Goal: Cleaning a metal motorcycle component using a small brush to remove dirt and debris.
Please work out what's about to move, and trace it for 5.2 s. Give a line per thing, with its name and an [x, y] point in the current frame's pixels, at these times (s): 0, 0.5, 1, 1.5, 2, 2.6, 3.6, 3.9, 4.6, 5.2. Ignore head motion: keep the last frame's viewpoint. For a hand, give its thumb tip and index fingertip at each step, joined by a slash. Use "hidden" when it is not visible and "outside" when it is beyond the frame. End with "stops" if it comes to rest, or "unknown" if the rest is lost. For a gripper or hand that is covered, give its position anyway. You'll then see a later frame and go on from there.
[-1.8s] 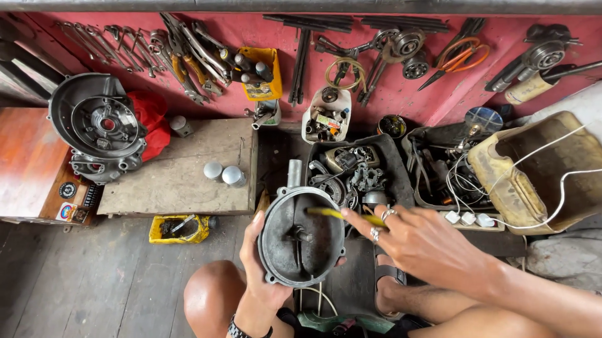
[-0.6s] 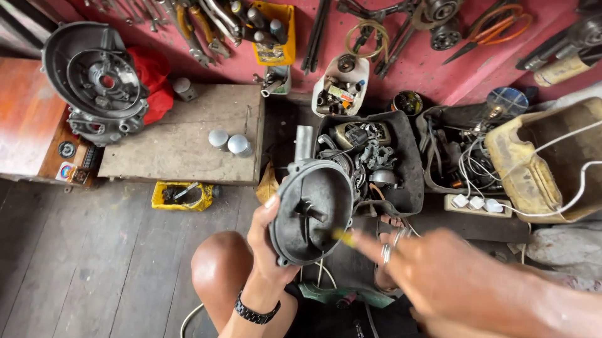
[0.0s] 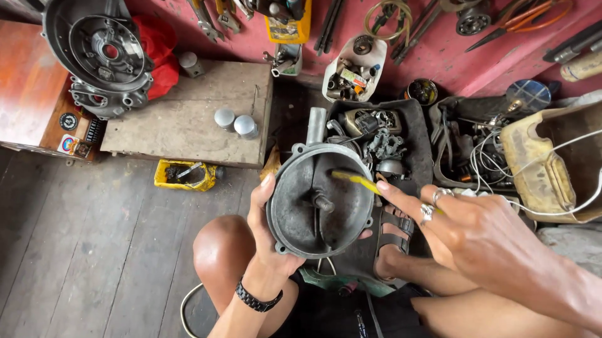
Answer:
small yellow brush: [371, 186] [370, 193] [357, 197] [361, 180] [359, 174] [361, 177] [353, 198] [361, 192] [356, 182] [349, 200]
left hand: [272, 179]/[313, 168] [273, 180]/[323, 170] [265, 176]/[317, 169] [265, 175]/[321, 169] [260, 175]/[316, 167] [262, 176]/[316, 168] stops
right hand: [390, 271]/[383, 194] [390, 270]/[384, 196] [373, 265]/[375, 187] [372, 261]/[373, 185] [368, 260]/[377, 173] [370, 257]/[376, 184] [377, 260]/[371, 190] [379, 261]/[377, 191] [366, 260]/[374, 188] [368, 258]/[367, 189]

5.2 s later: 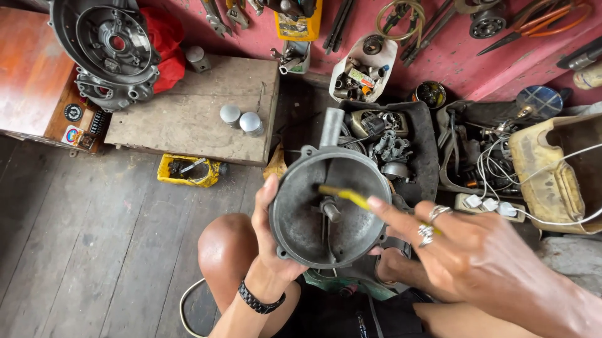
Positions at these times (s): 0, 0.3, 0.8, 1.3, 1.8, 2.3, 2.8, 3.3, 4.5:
small yellow brush: [360, 201] [368, 174] [359, 190] [359, 193] [356, 196] [360, 185] [356, 178] [349, 193] [347, 183]
left hand: [271, 177]/[328, 168] [273, 176]/[329, 170] [273, 176]/[337, 169] [280, 178]/[336, 173] [280, 178]/[334, 175] [285, 185]/[331, 177] [279, 182]/[329, 172] [274, 184]/[320, 177] [270, 183]/[323, 170]
right hand: [378, 262]/[380, 191] [380, 258]/[387, 182] [377, 265]/[383, 183] [376, 260]/[376, 185] [384, 248]/[371, 191] [392, 220]/[372, 181] [390, 219]/[374, 184] [384, 225]/[360, 183] [387, 224]/[385, 189]

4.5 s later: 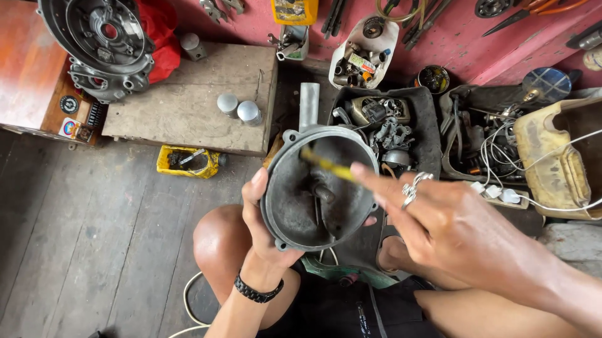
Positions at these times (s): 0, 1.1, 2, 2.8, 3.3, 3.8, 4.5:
round grey metal housing with spout: [320, 188] [323, 185] [390, 179] [371, 170] [371, 176] [383, 187] [385, 188]
small yellow brush: [344, 173] [358, 159] [441, 152] [400, 167] [402, 158] [400, 158] [427, 165]
left hand: [264, 173]/[319, 159] [269, 170]/[320, 156] [339, 125]/[406, 133] [312, 129]/[372, 130] [317, 132]/[372, 140] [339, 133]/[382, 147] [350, 135]/[394, 152]
right hand: [386, 214]/[383, 178] [392, 205]/[377, 158] [494, 189]/[461, 151] [438, 201]/[430, 147] [397, 252]/[448, 182] [469, 178]/[418, 157] [438, 195]/[458, 150]

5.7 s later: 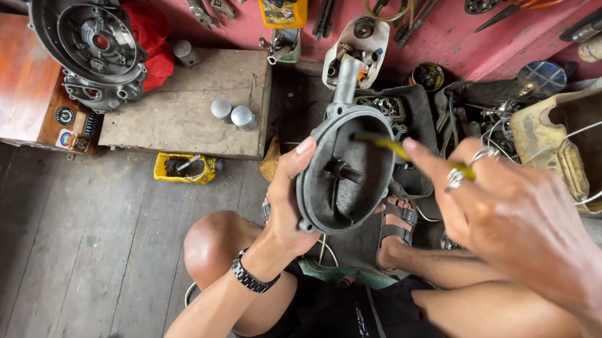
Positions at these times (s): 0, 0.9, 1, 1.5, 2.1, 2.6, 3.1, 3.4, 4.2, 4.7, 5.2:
round grey metal housing with spout: [344, 169] [341, 165] [345, 165] [344, 166] [342, 167] [344, 168] [347, 174] [347, 175] [353, 179] [338, 163] [329, 155]
small yellow brush: [401, 150] [396, 163] [396, 182] [404, 195] [415, 161] [413, 186] [434, 172] [431, 167] [406, 176] [409, 211] [368, 207]
left hand: [311, 141]/[358, 134] [333, 184]/[346, 128] [344, 192]/[350, 124] [341, 183]/[348, 127] [341, 180]/[350, 133] [339, 176]/[350, 137] [334, 167]/[357, 142] [320, 154]/[363, 138] [332, 167]/[360, 145] [340, 193]/[335, 121] [325, 187]/[321, 119]
right hand: [431, 193]/[405, 154] [383, 254]/[392, 161] [383, 258]/[392, 162] [383, 257]/[394, 166] [393, 246]/[411, 157] [419, 226]/[411, 151] [420, 224]/[413, 161] [378, 248]/[415, 146] [433, 181]/[419, 159] [406, 237]/[381, 204] [387, 231]/[367, 204]

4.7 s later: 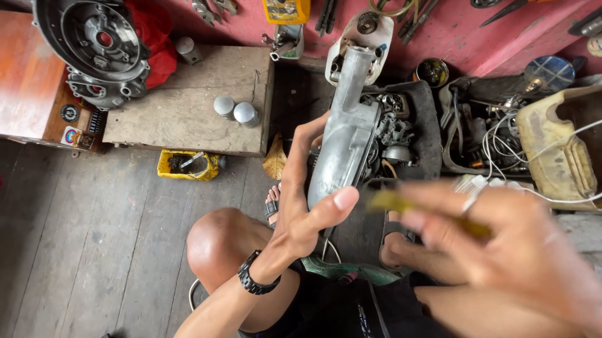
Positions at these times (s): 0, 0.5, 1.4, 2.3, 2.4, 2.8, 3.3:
round grey metal housing with spout: [343, 160] [334, 152] [326, 177] [279, 167] [279, 168] [311, 166] [340, 190]
small yellow brush: [414, 208] [373, 204] [362, 209] [335, 190] [332, 192] [373, 217] [367, 229]
left hand: [346, 190]/[340, 118] [331, 184]/[326, 116] [326, 269]/[304, 156] [299, 183]/[227, 155] [291, 204]/[232, 153] [298, 233]/[293, 121] [334, 278]/[320, 164]
right hand: [411, 234]/[385, 202] [392, 228]/[372, 201] [382, 233]/[382, 209] [357, 214]/[351, 187] [364, 217]/[350, 192] [409, 269]/[386, 208] [409, 255]/[381, 221]

